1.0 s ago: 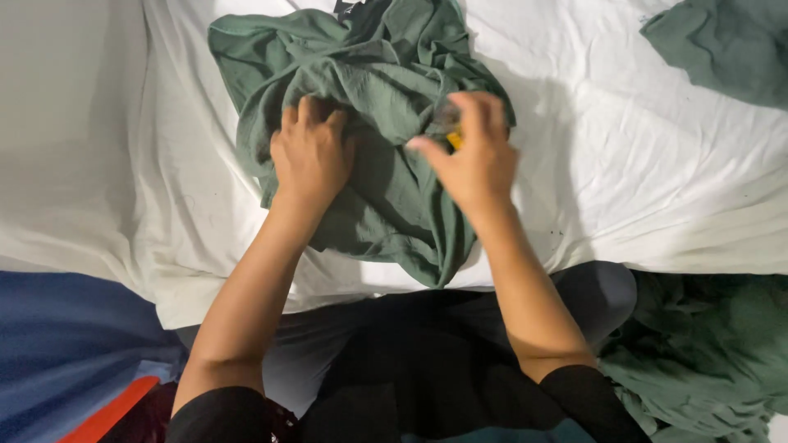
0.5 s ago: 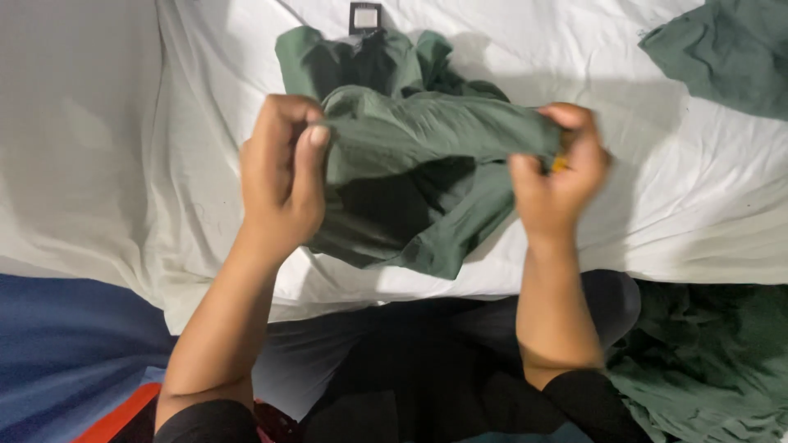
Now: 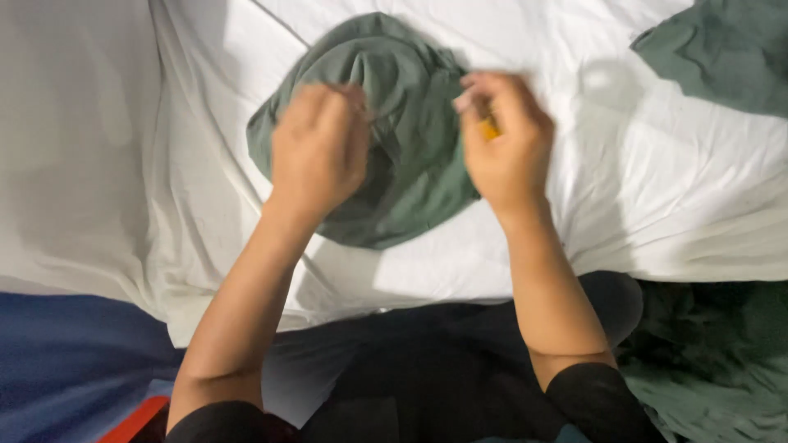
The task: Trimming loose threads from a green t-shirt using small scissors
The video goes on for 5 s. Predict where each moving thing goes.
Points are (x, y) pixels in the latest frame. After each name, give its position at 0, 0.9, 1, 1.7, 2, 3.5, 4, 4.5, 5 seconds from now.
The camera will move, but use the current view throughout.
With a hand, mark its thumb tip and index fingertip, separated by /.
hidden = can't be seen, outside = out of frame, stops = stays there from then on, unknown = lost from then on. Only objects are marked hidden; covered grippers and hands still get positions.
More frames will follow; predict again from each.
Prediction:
green t-shirt: (379, 129) (369, 143) (371, 142) (352, 144) (360, 139) (357, 138) (362, 144) (367, 144) (362, 139)
small yellow-handled scissors: (488, 123) (571, 158) (566, 159) (506, 87) (493, 143) (457, 156) (488, 185) (526, 174) (499, 163)
left hand: (355, 107)/(352, 97) (219, 84)/(215, 84) (223, 82)/(222, 87) (182, 49)/(160, 30) (339, 170)/(335, 131) (352, 189)/(346, 180) (363, 182)/(360, 166) (347, 139)/(348, 140) (410, 178)/(389, 142)
right hand: (465, 95)/(469, 85) (560, 166)/(560, 155) (544, 156)/(556, 147) (476, 81)/(498, 81) (478, 144)/(488, 136) (434, 154)/(449, 154) (472, 170)/(472, 181) (507, 156)/(518, 157) (473, 153)/(478, 160)

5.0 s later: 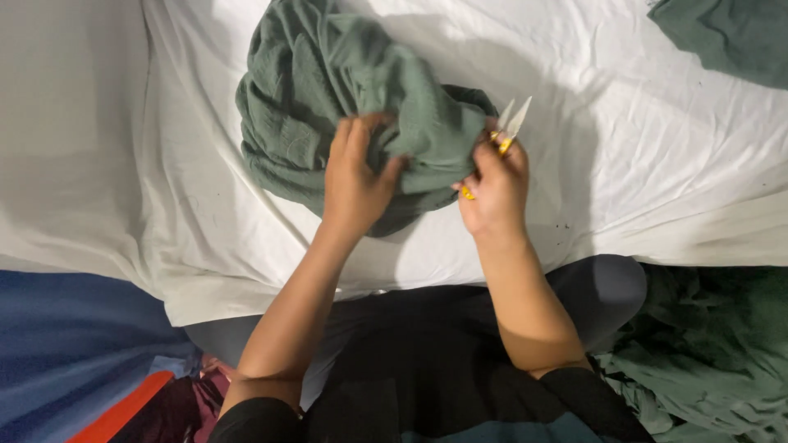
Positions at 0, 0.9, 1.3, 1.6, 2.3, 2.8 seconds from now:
green t-shirt: (357, 117) (358, 131) (352, 125) (363, 135) (399, 124) (384, 131)
small yellow-handled scissors: (501, 143) (486, 140) (474, 138) (514, 149) (673, 152) (460, 135)
left hand: (407, 159)/(385, 120) (355, 126)/(381, 127) (425, 189)/(394, 156) (358, 116)/(358, 121) (297, 126)/(261, 101) (285, 170)/(282, 170)
right hand: (474, 132)/(478, 140) (466, 132)/(455, 135) (457, 125)/(447, 135) (466, 170)/(490, 120) (637, 100)/(662, 107) (429, 134)/(436, 127)

